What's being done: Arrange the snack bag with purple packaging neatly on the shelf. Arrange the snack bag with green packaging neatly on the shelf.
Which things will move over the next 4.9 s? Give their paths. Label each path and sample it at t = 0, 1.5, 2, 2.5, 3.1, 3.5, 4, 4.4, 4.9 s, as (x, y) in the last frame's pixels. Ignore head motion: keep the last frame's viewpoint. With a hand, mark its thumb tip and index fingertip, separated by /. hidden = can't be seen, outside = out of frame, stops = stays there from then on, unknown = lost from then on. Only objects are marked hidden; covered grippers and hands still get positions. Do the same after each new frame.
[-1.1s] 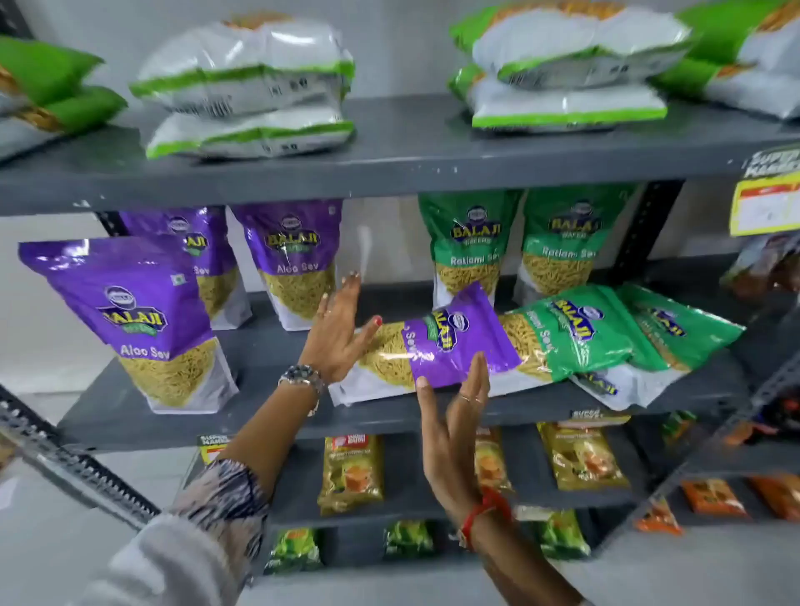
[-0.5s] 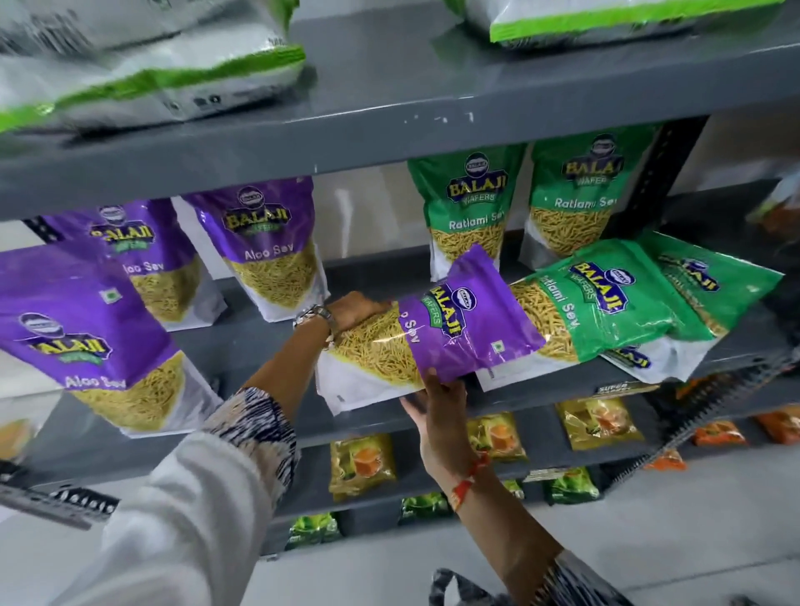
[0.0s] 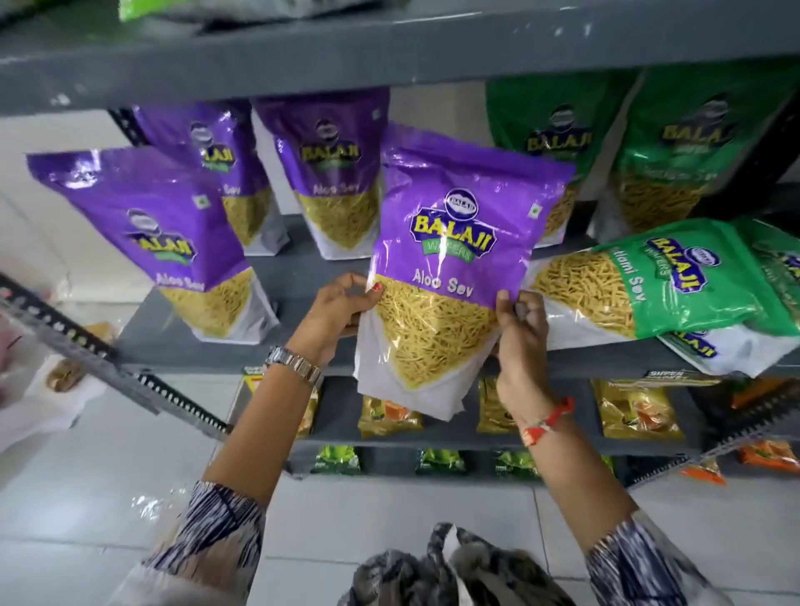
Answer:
purple Balaji Aloo Sev bag: (445, 266) (316, 261) stops
green Balaji Ratlami Sev bag: (644, 285) (644, 285) (645, 281) (631, 263) (574, 238) (565, 237) (581, 231) stops
green Balaji Ratlami Sev bag: (756, 300) (756, 300) (756, 300) (756, 300) (756, 300) (756, 300) (784, 287) (770, 290) outside
left hand: (383, 292)/(373, 294) (473, 308)/(468, 292) (629, 247)/(589, 273) (581, 334)/(568, 284) (546, 311)/(501, 246) (540, 298)/(485, 242) (729, 265)/(704, 238) (737, 287)/(724, 284) (764, 348)/(747, 309)
right hand: (502, 291)/(504, 301) (604, 338)/(598, 352) unknown

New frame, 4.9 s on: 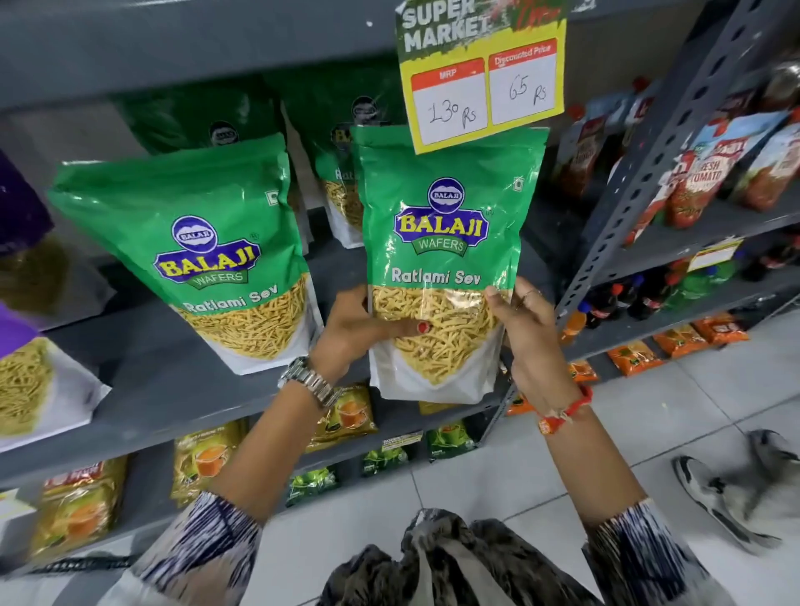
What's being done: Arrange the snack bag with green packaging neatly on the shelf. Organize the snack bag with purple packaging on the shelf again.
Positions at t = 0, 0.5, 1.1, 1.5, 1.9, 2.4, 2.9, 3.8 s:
purple Balaji Aloo Sev bag: (28, 372) (28, 372) (28, 372) (28, 372) (28, 372) (28, 372) (28, 372) outside
green Balaji Ratlami Sev bag: (215, 262) (215, 262) (215, 262) (215, 262) (230, 265) (232, 267) (248, 263) (248, 263)
green Balaji Ratlami Sev bag: (440, 256) (411, 227) (422, 223) (420, 222) (406, 224) (393, 224) (372, 227) (372, 227)
left hand: (421, 332)/(406, 299) (401, 286)/(365, 249) (409, 289)/(372, 256) (265, 335)/(222, 324) (255, 342)/(216, 303) (258, 341)/(221, 303) (27, 422)/outside outside
right hand: (487, 290)/(486, 276) (457, 244)/(456, 225) (460, 254)/(477, 237) (426, 267)/(480, 249) (411, 268)/(446, 247) (399, 265)/(440, 244) (155, 407)/(187, 366) (23, 381)/(31, 350)

